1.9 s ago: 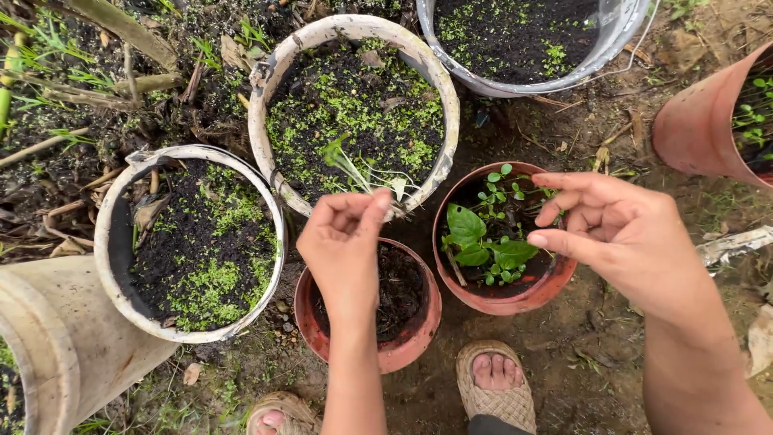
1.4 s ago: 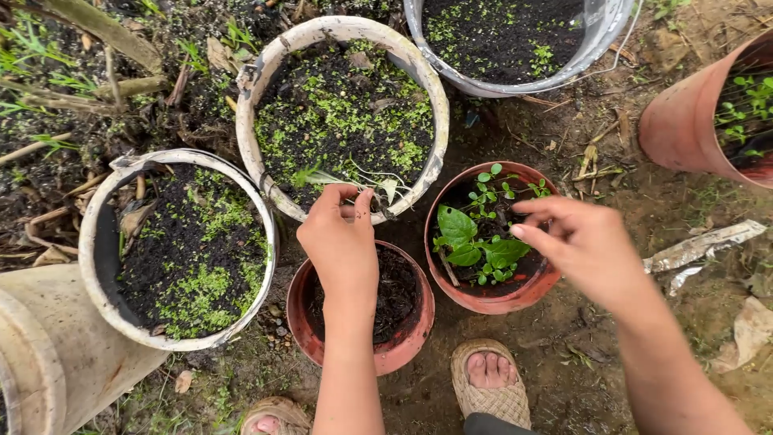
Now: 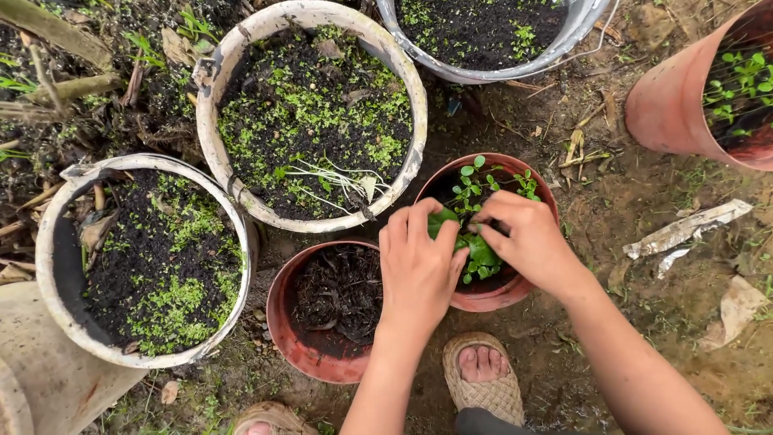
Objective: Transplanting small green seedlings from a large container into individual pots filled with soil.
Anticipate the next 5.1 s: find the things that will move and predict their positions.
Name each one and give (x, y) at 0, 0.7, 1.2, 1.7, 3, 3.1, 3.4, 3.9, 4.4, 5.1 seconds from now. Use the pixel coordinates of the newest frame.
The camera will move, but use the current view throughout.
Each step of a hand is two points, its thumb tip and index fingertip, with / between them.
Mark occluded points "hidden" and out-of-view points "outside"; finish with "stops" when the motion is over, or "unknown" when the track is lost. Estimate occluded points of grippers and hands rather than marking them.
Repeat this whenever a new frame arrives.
tiny green sprout: hidden hidden hidden hidden hidden hidden hidden (574, 182) (583, 159) hidden
left hand: (461, 251)/(448, 234) (463, 252)/(458, 233) (468, 229)/(458, 226) (466, 237)/(457, 218) (448, 225)/(449, 222) (448, 226)/(449, 221) (446, 227)/(447, 221) (447, 243)/(448, 227) (462, 277)/(467, 269) (461, 279)/(466, 277)
right hand: (478, 229)/(475, 227) (368, 173)/(376, 173) (476, 158)/(480, 147) (487, 233)/(481, 233) (466, 245)/(471, 250) (467, 242)/(471, 249) (469, 240)/(472, 249) (589, 181)/(596, 168) (591, 153)/(597, 142) (465, 235)/(463, 230)

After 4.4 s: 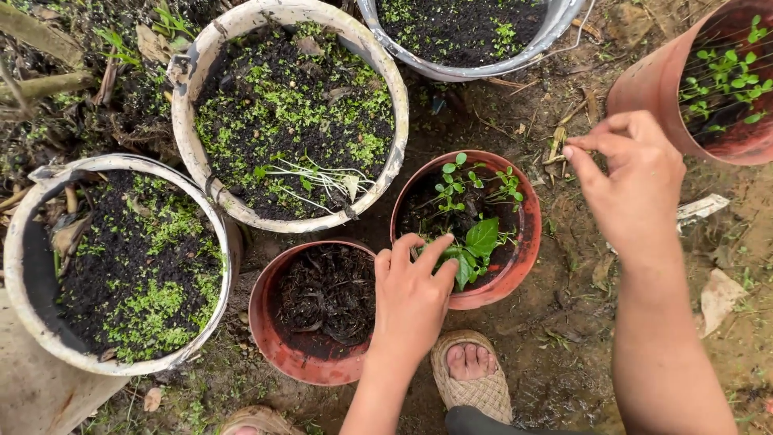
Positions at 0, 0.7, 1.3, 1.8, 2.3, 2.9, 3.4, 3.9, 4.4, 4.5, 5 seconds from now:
small green seedling: hidden hidden (456, 230) (369, 156) hidden hidden hidden hidden hidden hidden hidden
small green seedling: hidden hidden hidden hidden hidden hidden hidden hidden (469, 165) (401, 133) hidden
left hand: (442, 275)/(447, 267) (441, 278)/(447, 275) (447, 274)/(450, 267) (446, 274)/(448, 267) (444, 272)/(442, 264) (432, 217)/(429, 218) (427, 216)/(425, 218) (426, 218)/(424, 220) (439, 249)/(432, 242) (441, 255)/(434, 249) (438, 263)/(439, 250)
right hand: (567, 150)/(572, 139) (446, 234)/(445, 229) (447, 222)/(447, 220) (365, 174)/(371, 173) (457, 179)/(458, 180) (466, 237)/(464, 246) (455, 232)/(462, 242) (456, 226)/(453, 235) (465, 183)/(459, 173) (402, 166)/(402, 164) (347, 143)/(335, 155)

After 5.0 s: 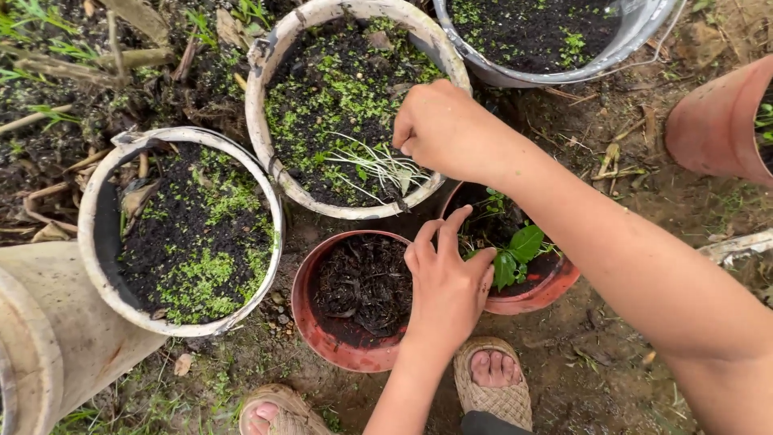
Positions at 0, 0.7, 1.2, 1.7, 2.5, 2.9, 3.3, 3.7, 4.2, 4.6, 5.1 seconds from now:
small green seedling: hidden hidden hidden hidden hidden hidden (481, 211) (512, 170) hidden hidden hidden
left hand: (485, 267)/(488, 254) (481, 241)/(478, 247) (511, 275)/(506, 265) (473, 264)/(480, 255) (497, 286)/(494, 276) (498, 284)/(495, 278) (503, 283)/(496, 280) (508, 283)/(500, 260) (511, 285)/(505, 261) (508, 268)/(494, 232) (494, 263)/(486, 251)
right hand: (412, 138)/(397, 150) (555, 249)/(549, 242) (526, 253)/(525, 241) (554, 242)/(542, 230) (501, 237)/(501, 237) (491, 237)/(484, 240) (482, 239)/(487, 244) (509, 158)/(508, 154) (440, 159)/(431, 119) (517, 248)/(503, 241) (477, 213)/(493, 225)

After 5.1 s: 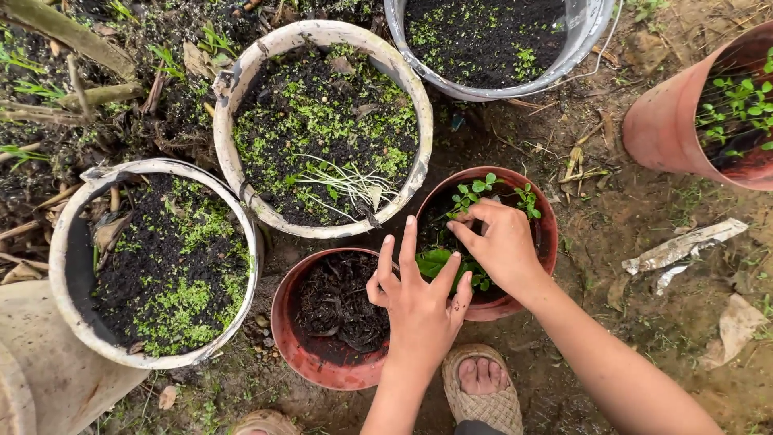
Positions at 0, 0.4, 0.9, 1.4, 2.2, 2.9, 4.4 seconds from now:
bunch of white-stemmed seedlings: (347, 184) (347, 184) (347, 184) (337, 178) (343, 169) (329, 164) (337, 177)
small green seedling: (454, 219) (476, 223) hidden hidden hidden hidden hidden
left hand: (466, 271)/(458, 259) (464, 272)/(460, 261) (468, 277)/(463, 264) (448, 279)/(446, 270) (476, 290)/(469, 273) (341, 226)/(332, 193) (454, 274)/(456, 273)
right hand: (450, 223)/(467, 233) (484, 217)/(482, 215) (345, 197)/(349, 163) (349, 200)/(371, 178) (355, 180)/(363, 182) (345, 194)/(350, 190) (528, 255)/(498, 252)

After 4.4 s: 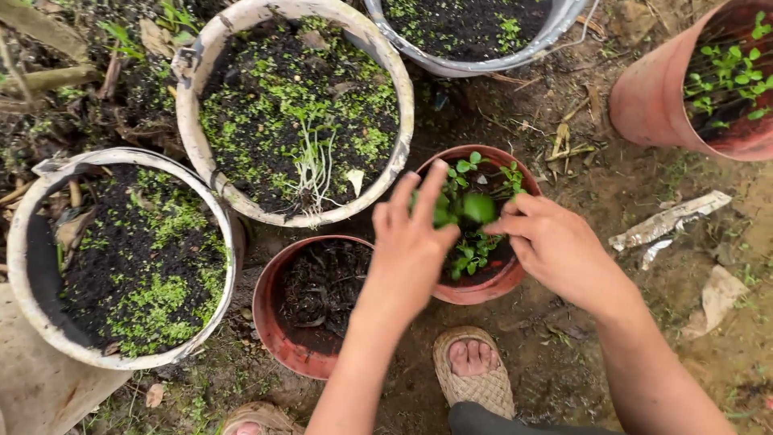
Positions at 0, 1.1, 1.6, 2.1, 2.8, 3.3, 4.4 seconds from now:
left hand: (441, 256)/(443, 255) (422, 226)/(425, 222) (411, 231)/(431, 207) (446, 263)/(441, 256) (443, 262)/(443, 254) (443, 259)/(441, 255) (435, 250)/(442, 249)
right hand: (516, 233)/(486, 231) (461, 233)/(466, 243) (461, 231)/(463, 243) (536, 188)/(541, 183) (458, 181)/(457, 187) (466, 217)/(469, 217) (477, 197)/(475, 194)

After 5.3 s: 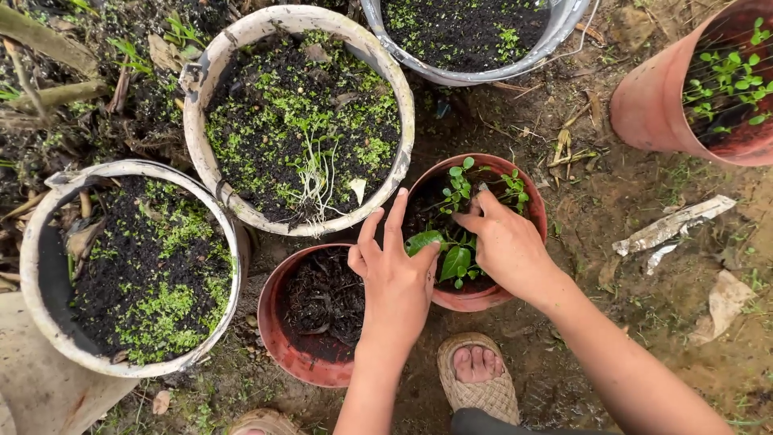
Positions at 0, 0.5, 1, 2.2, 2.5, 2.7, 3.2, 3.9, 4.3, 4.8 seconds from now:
left hand: (431, 256)/(433, 259) (432, 253)/(433, 256) (425, 244)/(427, 228) (431, 266)/(457, 243) (434, 240)/(440, 225) (404, 230)/(415, 213) (435, 259)/(431, 258) (434, 262)/(423, 262) (447, 271)/(428, 279) (429, 252)/(444, 235)
right hand: (487, 233)/(461, 225) (496, 232)/(468, 229) (509, 225)/(473, 214) (561, 221)/(523, 208) (515, 221)/(491, 221) (483, 219)/(468, 222) (447, 216)/(448, 213) (474, 192)/(479, 203) (359, 188)/(361, 160) (519, 266)/(509, 258)

